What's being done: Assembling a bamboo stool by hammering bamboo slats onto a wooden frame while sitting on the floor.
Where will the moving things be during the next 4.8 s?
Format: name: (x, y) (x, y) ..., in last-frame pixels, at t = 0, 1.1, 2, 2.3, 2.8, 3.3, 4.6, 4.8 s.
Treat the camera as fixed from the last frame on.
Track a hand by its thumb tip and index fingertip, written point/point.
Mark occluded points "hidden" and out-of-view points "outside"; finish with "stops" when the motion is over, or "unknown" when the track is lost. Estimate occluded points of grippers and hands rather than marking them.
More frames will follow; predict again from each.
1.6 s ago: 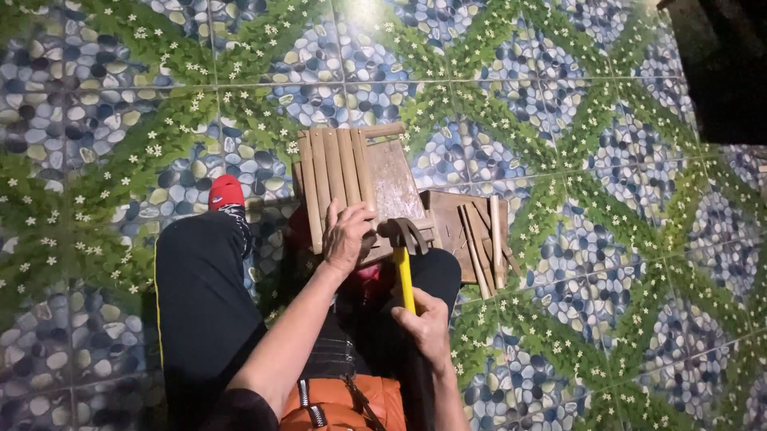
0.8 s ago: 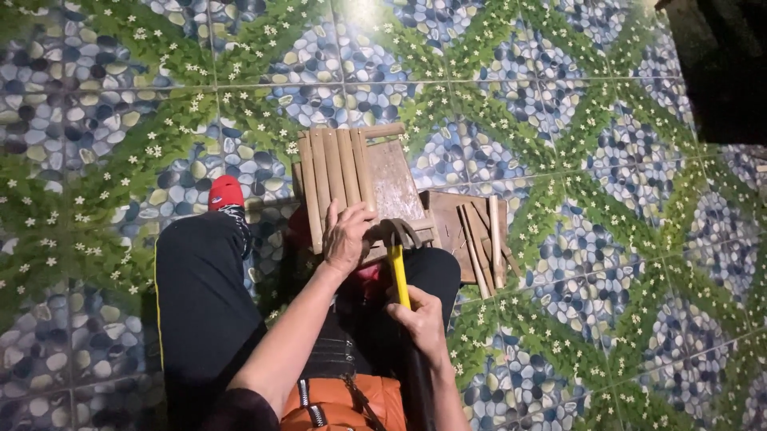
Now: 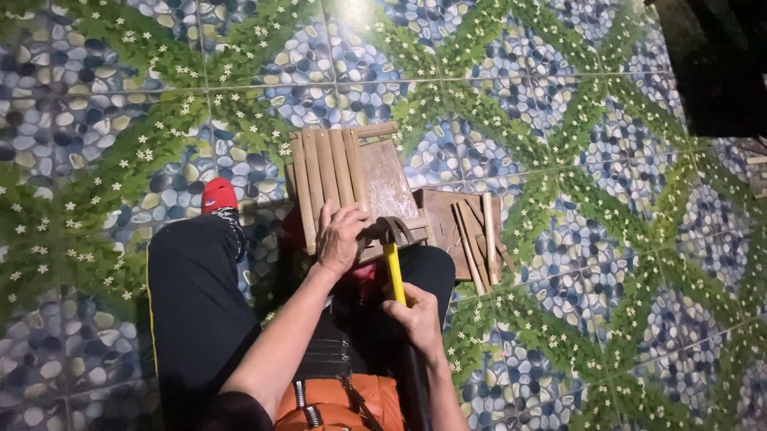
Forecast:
left hand: (360, 224)/(374, 223) (378, 231)/(372, 225) (368, 225)/(370, 225) (366, 226)/(371, 225) (370, 229)/(372, 227) (368, 225)/(372, 226) (379, 235)/(372, 231) (377, 232)/(371, 233)

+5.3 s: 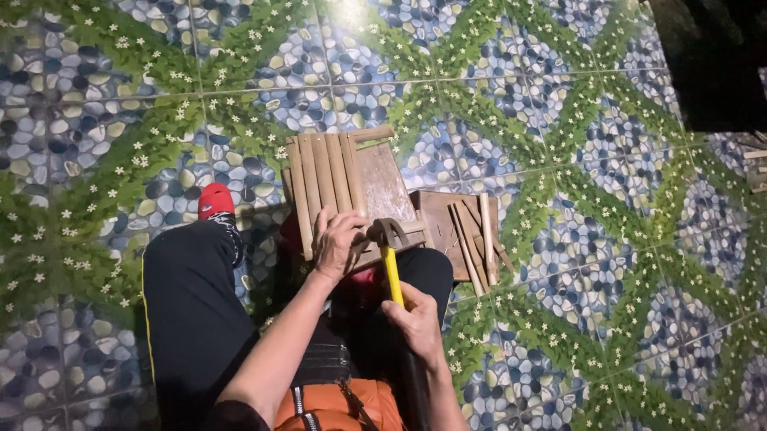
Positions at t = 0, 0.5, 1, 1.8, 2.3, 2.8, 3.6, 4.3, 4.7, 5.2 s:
left hand: (375, 236)/(367, 238) (370, 234)/(369, 234) (354, 235)/(369, 222) (324, 244)/(365, 213) (343, 245)/(369, 215) (372, 249)/(369, 216) (371, 248)/(369, 216) (359, 233)/(349, 200) (360, 246)/(367, 213) (372, 250)/(370, 220)
right hand: (385, 304)/(390, 308) (383, 306)/(393, 312) (391, 306)/(392, 304) (384, 303)/(387, 304) (385, 303)/(384, 298) (384, 304)/(382, 295) (385, 303)/(383, 297) (389, 304)/(388, 281) stops

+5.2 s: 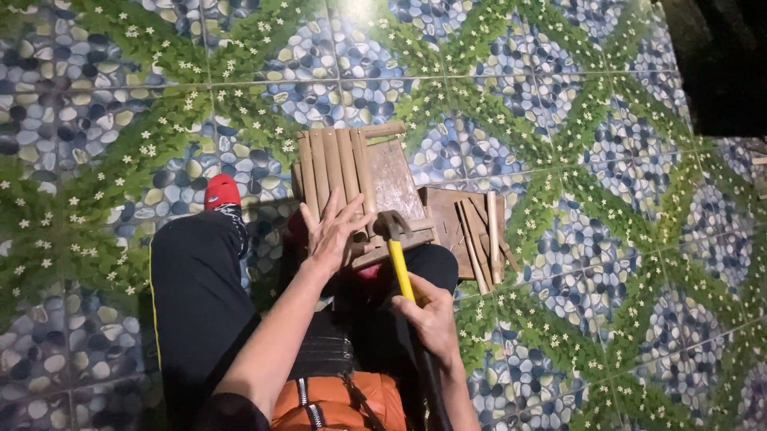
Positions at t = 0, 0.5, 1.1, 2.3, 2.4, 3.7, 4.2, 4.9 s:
left hand: (378, 243)/(376, 214) (345, 241)/(373, 206) (345, 244)/(374, 210) (331, 238)/(373, 215) (327, 242)/(375, 215) (372, 244)/(375, 210) (368, 249)/(367, 216) (366, 255)/(370, 216)

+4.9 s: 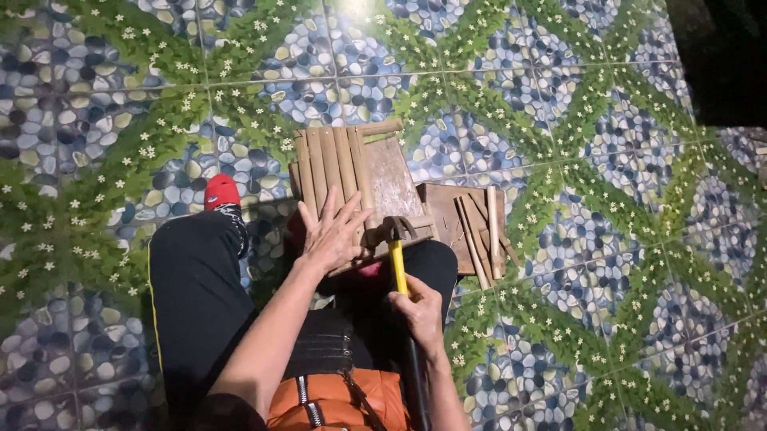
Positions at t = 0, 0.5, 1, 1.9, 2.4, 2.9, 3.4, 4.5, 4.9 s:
left hand: (365, 254)/(369, 214) (368, 248)/(376, 214) (375, 250)/(378, 215) (381, 243)/(378, 209) (379, 241)/(379, 207) (378, 249)/(375, 217) (376, 249)/(377, 215) (376, 242)/(380, 209) (378, 242)/(381, 209)
right hand: (391, 296)/(395, 277) (392, 296)/(393, 275) (398, 292)/(398, 268) (406, 295)/(406, 268) (405, 294)/(407, 265) (401, 298)/(405, 271) (403, 291)/(405, 266) stops

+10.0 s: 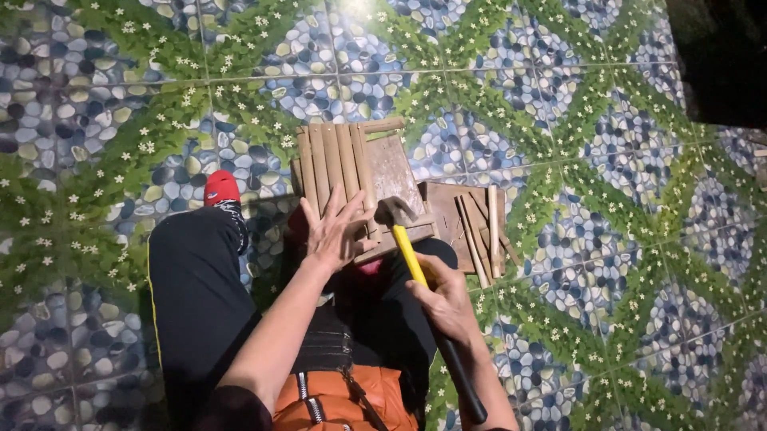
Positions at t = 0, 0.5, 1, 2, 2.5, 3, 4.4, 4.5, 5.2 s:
claw hammer with yellow and black handle: (418, 274) (417, 276) (419, 278) (420, 276) (417, 276) (417, 279) (420, 280) (419, 281) (439, 281)
left hand: (380, 244)/(374, 213) (376, 243)/(375, 212) (377, 245)/(375, 214) (376, 245)/(374, 215) (378, 245)/(375, 212) (379, 240)/(378, 207) (376, 239)/(381, 207) (370, 237)/(380, 207) (334, 232)/(298, 198)
right hand: (404, 284)/(404, 257) (405, 287)/(405, 261) (404, 287)/(406, 262) (407, 288)/(409, 260) (405, 288)/(408, 260) (406, 290)/(407, 264) (409, 293)/(413, 265) (408, 293)/(411, 266) (427, 291)/(437, 268)

